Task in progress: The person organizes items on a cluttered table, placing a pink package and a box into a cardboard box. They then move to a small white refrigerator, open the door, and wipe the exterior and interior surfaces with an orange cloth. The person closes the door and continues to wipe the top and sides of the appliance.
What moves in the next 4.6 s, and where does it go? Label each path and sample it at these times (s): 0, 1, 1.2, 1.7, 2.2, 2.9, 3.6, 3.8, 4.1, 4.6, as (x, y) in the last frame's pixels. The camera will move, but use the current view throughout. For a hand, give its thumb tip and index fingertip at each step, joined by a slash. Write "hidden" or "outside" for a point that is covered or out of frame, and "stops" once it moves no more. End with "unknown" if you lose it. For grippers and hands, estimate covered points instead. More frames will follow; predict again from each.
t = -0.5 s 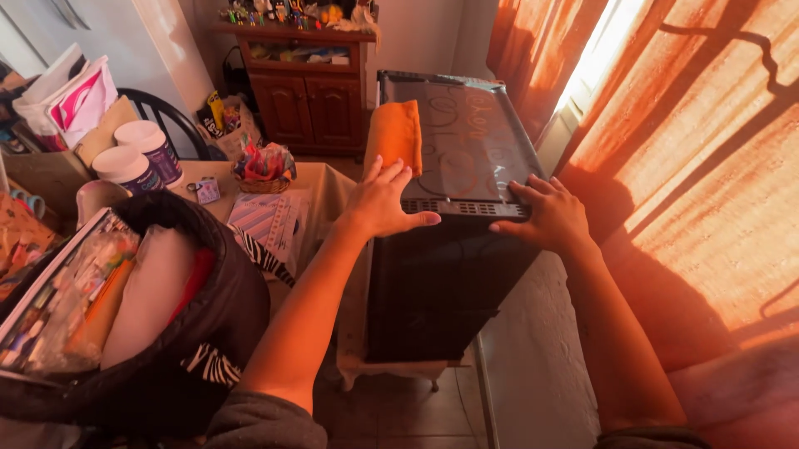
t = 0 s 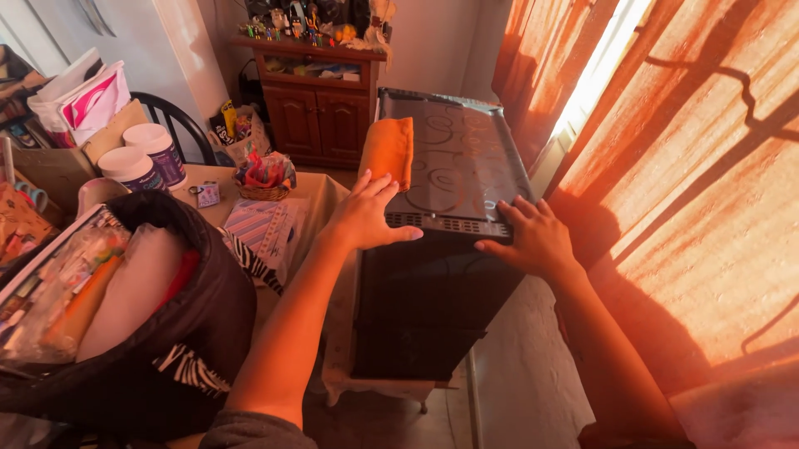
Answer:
mini refrigerator with dark patterned casing: (437, 234) (431, 222) (436, 226) (442, 214) (440, 184) (445, 151) (437, 147) stops
orange cloth: (390, 152) (386, 148) (388, 154) (387, 154) (390, 130) (399, 104) (397, 100) stops
small wooden stand: (341, 353) (341, 353) (336, 328) hidden hidden hidden (352, 276) (353, 283) (354, 281) (350, 266)
left hand: (422, 237)/(394, 184) (405, 181)/(396, 156) (398, 164)/(400, 148) (390, 159)/(390, 143) (393, 133)/(393, 119) (402, 106)/(400, 95) (398, 107)/(398, 106) (405, 113)/(399, 103) stops
right hand: (477, 246)/(498, 203) (492, 199)/(489, 178) (497, 177)/(492, 162) (480, 168)/(490, 149) (474, 138)/(486, 125) (475, 111)/(489, 101) (477, 110)/(487, 99) (481, 107)/(490, 98) (481, 107)/(489, 99) (476, 107)/(483, 97)

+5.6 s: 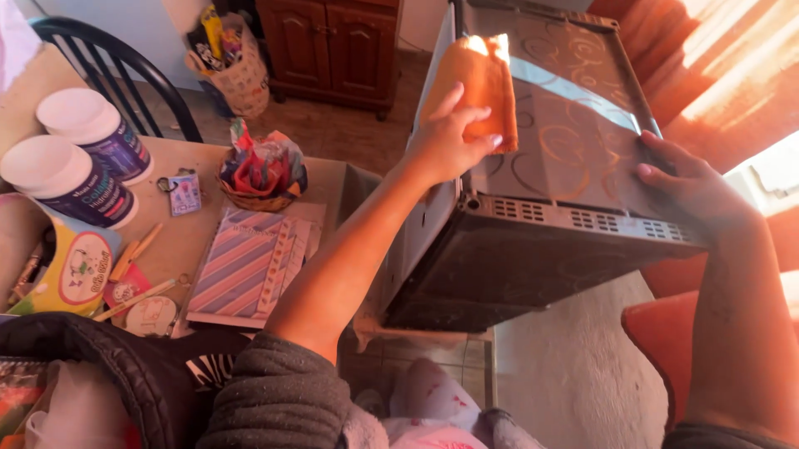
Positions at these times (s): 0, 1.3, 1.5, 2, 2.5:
mini refrigerator with dark patterned casing: (531, 187) (526, 128) (531, 114) (529, 103) (527, 116)
orange cloth: (478, 94) (480, 33) (481, 20) (484, 7) (489, 32)
small wooden stand: (372, 309) (385, 230) (388, 216) (399, 196) (401, 207)
left hand: (498, 141)/(486, 115) (489, 72)/(481, 57) (487, 54)/(470, 47) (471, 48)/(460, 7) (505, 57)/(487, 43)
right hand: (640, 170)/(643, 138) (620, 103)/(629, 80) (616, 89)/(627, 66) (612, 74)/(621, 54) (624, 95)/(630, 77)

